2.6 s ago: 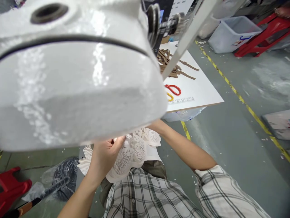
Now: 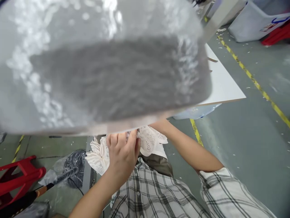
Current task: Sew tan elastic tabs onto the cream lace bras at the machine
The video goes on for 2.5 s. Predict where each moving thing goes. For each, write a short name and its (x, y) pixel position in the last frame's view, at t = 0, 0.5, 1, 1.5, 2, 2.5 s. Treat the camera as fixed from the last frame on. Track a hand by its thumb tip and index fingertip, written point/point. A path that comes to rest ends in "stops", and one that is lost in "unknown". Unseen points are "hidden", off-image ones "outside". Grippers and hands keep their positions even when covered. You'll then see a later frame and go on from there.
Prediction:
cream lace bra: (144, 140) (148, 142) (149, 140) (144, 138) (140, 140) (134, 144)
left hand: (137, 138)/(137, 125) (138, 138)/(139, 125) (139, 140)/(138, 126) (123, 132)/(119, 123) (119, 129)/(119, 128) (122, 133)/(118, 130)

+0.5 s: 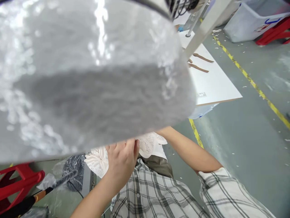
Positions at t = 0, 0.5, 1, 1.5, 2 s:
cream lace bra: (146, 144) (147, 142) (143, 140) (138, 142) (133, 146)
left hand: (137, 140)/(137, 127) (138, 142)/(136, 128) (121, 135)/(117, 125) (117, 131)/(118, 131) (120, 135)/(117, 133)

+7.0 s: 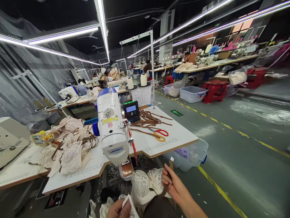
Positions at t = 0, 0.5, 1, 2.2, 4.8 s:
cream lace bra: hidden (141, 187) (143, 187) (144, 202) (135, 181)
tan elastic strap: (169, 176) (159, 183) (149, 190) (139, 184) hidden
right hand: (163, 164)/(167, 171) (149, 170)/(145, 178) (157, 156)/(158, 161) (137, 178)/(135, 182) unknown

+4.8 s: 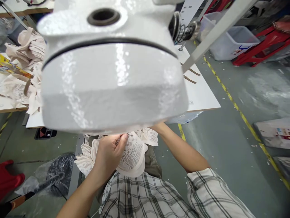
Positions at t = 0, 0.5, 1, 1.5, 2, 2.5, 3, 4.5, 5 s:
cream lace bra: (134, 151) (133, 150) (131, 149) (136, 150) (149, 148) (153, 158) (168, 163) stops
left hand: (126, 136)/(131, 131) (123, 138)/(127, 134) (118, 139)/(122, 134) (119, 142)/(123, 138) (151, 152)/(153, 142) (139, 160)/(142, 155) (112, 202)/(127, 194) (145, 159)/(158, 147) (122, 157)/(124, 158)

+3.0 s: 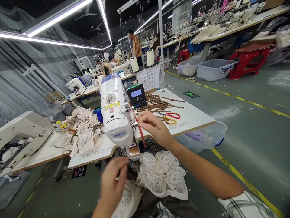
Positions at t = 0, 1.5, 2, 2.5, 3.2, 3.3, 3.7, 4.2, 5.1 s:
thread snips on red cord: hidden hidden hidden (209, 167) (141, 161) (141, 160) (149, 154) (148, 148) (140, 148)
left hand: (125, 167)/(130, 163) (142, 157)/(149, 151) (131, 158)/(132, 158) (129, 154)/(131, 154) (134, 155)/(135, 154) (135, 158)/(136, 156) (128, 147)/(127, 154) (130, 145)/(130, 152) (130, 145)/(130, 151)
right hand: (140, 123)/(141, 127) (146, 154)/(151, 155) unknown

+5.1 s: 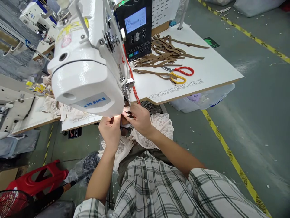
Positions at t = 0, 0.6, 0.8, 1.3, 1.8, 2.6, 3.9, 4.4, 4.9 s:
thread snips on red cord: (131, 116) (161, 135) (190, 114) (135, 128) (181, 110) hidden hidden hidden hidden
left hand: (119, 113)/(118, 120) (133, 131)/(138, 126) (129, 125)/(131, 122) (129, 125)/(130, 127) (121, 116)/(123, 123) (122, 114)/(123, 120) (131, 140)/(133, 137) (150, 141)/(152, 140) (149, 136)/(143, 144)
right hand: (124, 113)/(124, 113) (156, 138)/(163, 142) (179, 117)/(185, 124) (134, 123)/(135, 134) (174, 113)/(179, 107) (167, 118)/(168, 114) (161, 109)/(161, 104) (169, 119)/(170, 123) (162, 86)/(163, 81)

